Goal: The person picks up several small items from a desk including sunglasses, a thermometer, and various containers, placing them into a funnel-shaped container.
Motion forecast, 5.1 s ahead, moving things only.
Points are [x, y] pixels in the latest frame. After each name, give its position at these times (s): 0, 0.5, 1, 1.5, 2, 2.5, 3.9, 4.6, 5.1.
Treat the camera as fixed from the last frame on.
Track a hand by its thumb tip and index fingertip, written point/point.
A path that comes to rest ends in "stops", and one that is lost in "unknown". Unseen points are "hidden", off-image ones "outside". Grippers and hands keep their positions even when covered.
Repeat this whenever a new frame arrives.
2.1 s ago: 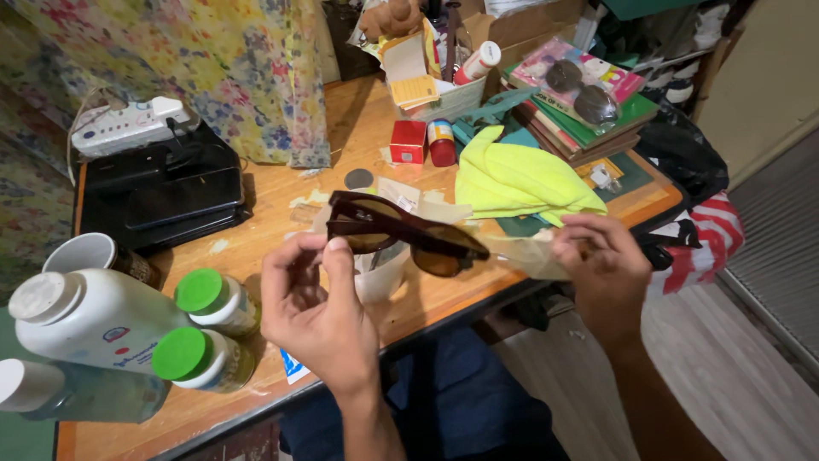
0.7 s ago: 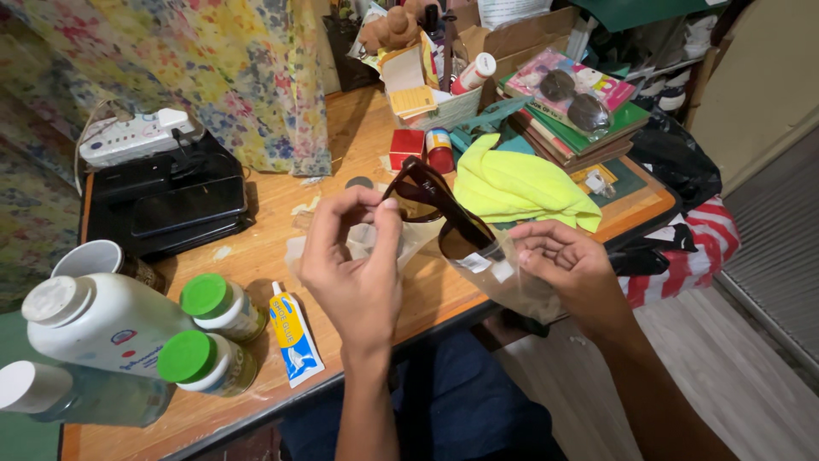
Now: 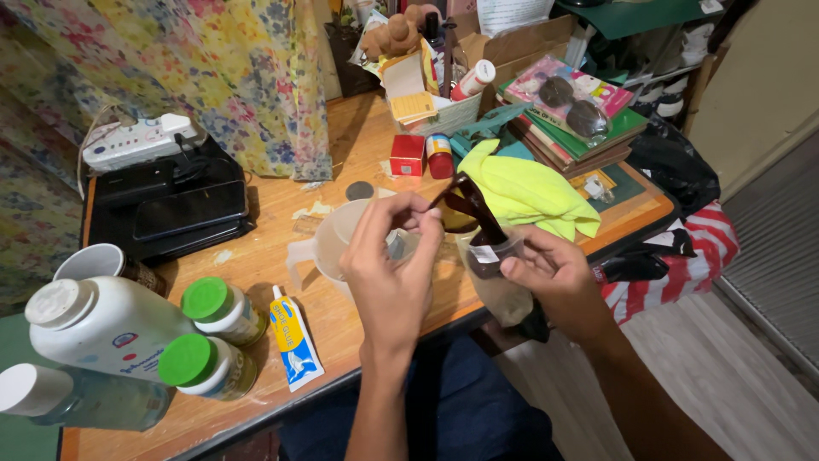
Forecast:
brown sunglasses: [476, 228] [499, 245] [527, 293] [514, 288] [514, 283] [519, 279] [505, 284] [492, 320] [481, 351]
clear plastic sleeve with white label: [499, 280] [507, 280] [525, 293] [513, 284] [515, 278] [520, 272] [507, 279] [519, 320] [482, 344]
left hand: [433, 215]/[421, 207] [459, 228]/[463, 199] [516, 287]/[505, 250] [507, 275]/[494, 255] [500, 255]/[494, 248] [496, 251]/[497, 237] [488, 260]/[485, 253] [499, 325]/[494, 307] [463, 340]/[455, 331]
right hand: [506, 263]/[494, 235] [507, 257]/[495, 233] [524, 263]/[514, 242] [531, 256]/[516, 243] [542, 245]/[539, 233] [547, 242]/[542, 235] [536, 258]/[534, 248] [536, 288]/[534, 273] [548, 299]/[540, 288]

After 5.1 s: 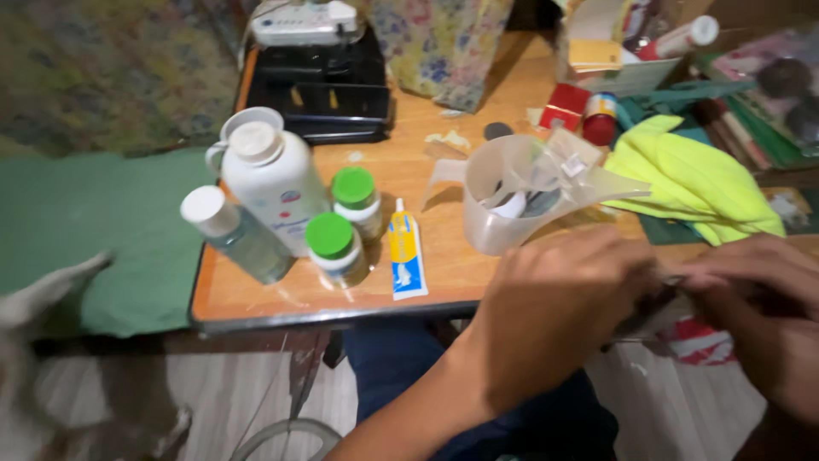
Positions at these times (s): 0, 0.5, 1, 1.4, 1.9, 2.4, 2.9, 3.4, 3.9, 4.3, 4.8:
brown sunglasses: [646, 311] [600, 280] [603, 284] [633, 282] [797, 241] outside [751, 79] [779, 76] stops
clear plastic sleeve with white label: [653, 305] [607, 273] [607, 276] [639, 272] [796, 222] outside [746, 71] [776, 69] stops
thin-framed eyeglasses in clear bag: [557, 179] [557, 179] [557, 179] [557, 179] [557, 179] [557, 179] [557, 179] [557, 179] [529, 181] [536, 165] [678, 92]
left hand: [650, 291]/[642, 278] [607, 232]/[607, 223] [609, 225]/[604, 225] [649, 227]/[648, 227] [690, 249]/[702, 217] [679, 269]/[694, 256] [640, 288]/[652, 267] [555, 271]/[556, 261] [503, 212]/[486, 200] [479, 195]/[467, 199] [479, 192]/[460, 184]
right hand: [706, 289]/[699, 274] [657, 244]/[663, 235] [651, 237]/[652, 232] [649, 281]/[660, 236] [810, 244]/[817, 226] outside [776, 60]/[804, 64] [584, 160]/[591, 136] [537, 188]/[561, 180] [590, 125]/[594, 129] [791, 62]/[789, 67]

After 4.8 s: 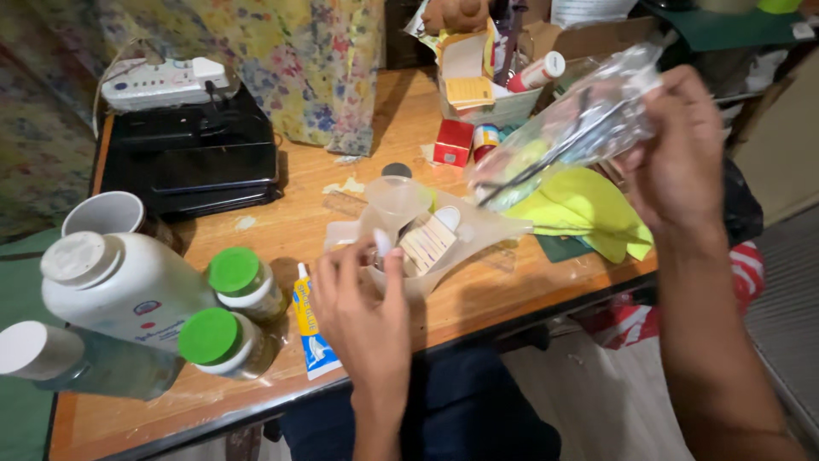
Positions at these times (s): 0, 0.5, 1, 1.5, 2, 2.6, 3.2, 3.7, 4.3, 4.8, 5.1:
thin-framed eyeglasses in clear bag: [566, 132] [755, 68] [659, 93] [657, 103] stops
ID card in plastic holder: [426, 243] [426, 243] [426, 243] [426, 243] [425, 250] [493, 182] [483, 254] [545, 212] [570, 267] [435, 346] [375, 330]
left hand: [394, 253]/[373, 246] [383, 263]/[363, 235] [376, 271]/[368, 251] [369, 275]/[365, 265] [394, 307]/[387, 296] [391, 314]/[386, 303] [435, 266]/[460, 241] [526, 252]/[502, 194] [560, 311]/[544, 257] [392, 369]/[388, 338] [351, 348]/[335, 309]
right hand: [653, 98]/[652, 104] outside [690, 103]/[695, 106] [688, 147]/[709, 161] [454, 224]/[464, 218] [541, 174]/[545, 174] [549, 280]/[550, 264] [578, 245]/[577, 247] [566, 312]/[585, 257] [446, 394]/[463, 330] [403, 380]/[408, 320]

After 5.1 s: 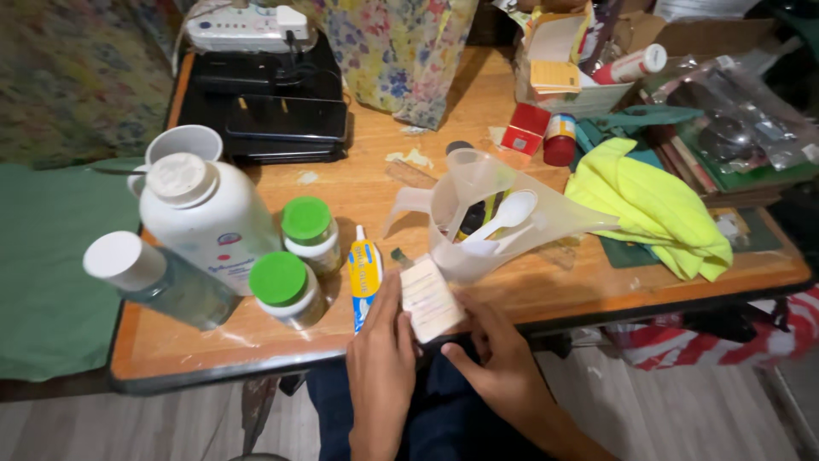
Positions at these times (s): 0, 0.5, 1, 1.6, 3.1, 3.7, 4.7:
small translucent funnel: [475, 177] [475, 177] [475, 177] [495, 165] [645, 101] [671, 98] [743, 103]
bunch of white plastic spoons: [507, 218] [507, 218] [507, 218] [507, 218] [511, 221] [508, 221] [520, 190]
left hand: [403, 311]/[392, 270] [403, 281]/[405, 270] [420, 260]/[422, 245] [456, 258]/[460, 240] [484, 233]/[482, 232] [483, 223]/[477, 228] [502, 205]/[492, 204]
right hand: [446, 353]/[459, 295] [566, 298]/[565, 277] [530, 190]/[529, 171] [505, 208]/[485, 128] [645, 136]/[673, 60] [670, 139]/[708, 57] [743, 142]/[799, 62]

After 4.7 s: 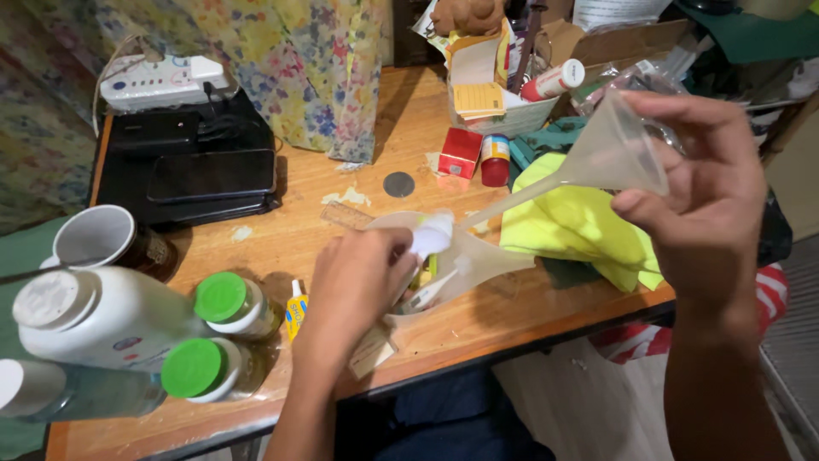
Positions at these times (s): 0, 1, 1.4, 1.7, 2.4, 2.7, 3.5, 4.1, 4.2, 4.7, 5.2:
small translucent funnel: [608, 154] [427, 202] [439, 198] [411, 221] [394, 221] [372, 238] [393, 229] stops
bunch of white plastic spoons: [431, 238] [315, 180] [312, 174] [310, 171] [292, 186] [289, 191] [240, 256] [243, 349] [252, 367] [330, 379] [347, 387]
yellow-green box cutter: [429, 269] [429, 269] [429, 269] [429, 269] [429, 269] [429, 269] [441, 233] [677, 142] [639, 191] [577, 246] [573, 276]
left hand: [414, 257]/[407, 254] [330, 201]/[318, 185] [330, 196]/[325, 184] [329, 194]/[322, 184] [319, 205]/[310, 194] [314, 212]/[301, 199] [279, 255]/[259, 246] [295, 316]/[277, 305] [305, 323]/[295, 311] [360, 342]/[344, 332] [376, 357]/[364, 347]
right hand: [613, 194]/[654, 110] [439, 247]/[425, 164] [449, 242]/[435, 163] [426, 265]/[402, 187] [412, 268]/[400, 204] [406, 276]/[393, 227] [461, 219]/[444, 197] [729, 141]/[710, 134] [697, 174]/[671, 165] [585, 254]/[574, 199] [587, 324]/[567, 265]

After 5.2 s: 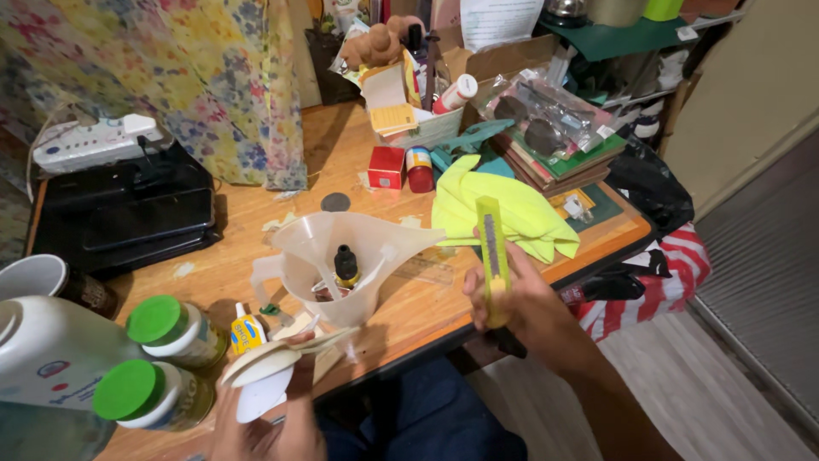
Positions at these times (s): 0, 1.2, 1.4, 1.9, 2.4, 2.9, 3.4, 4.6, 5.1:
bunch of white plastic spoons: [266, 375] [287, 372] [304, 348] [350, 305] [373, 306] [379, 314] [374, 316] [345, 329] [376, 313]
yellow-green box cutter: [493, 259] [469, 266] [484, 267] [516, 254] [507, 260] [492, 128] [439, 96] [420, 102] [420, 102]
left hand: [305, 354]/[290, 345] [319, 363]/[306, 349] [332, 351]/[321, 335] [380, 313]/[369, 301] [398, 312]/[390, 300] [400, 320]/[387, 310] [389, 323]/[376, 310] [366, 333]/[349, 320] [386, 326]/[373, 320]
right hand: [495, 289]/[475, 244] [486, 291]/[464, 282] [497, 291]/[477, 278] [521, 294]/[509, 258] [515, 299]/[511, 252] [516, 127]/[504, 106] [450, 84]/[449, 73] [469, 154]/[465, 144] [426, 342]/[420, 311]

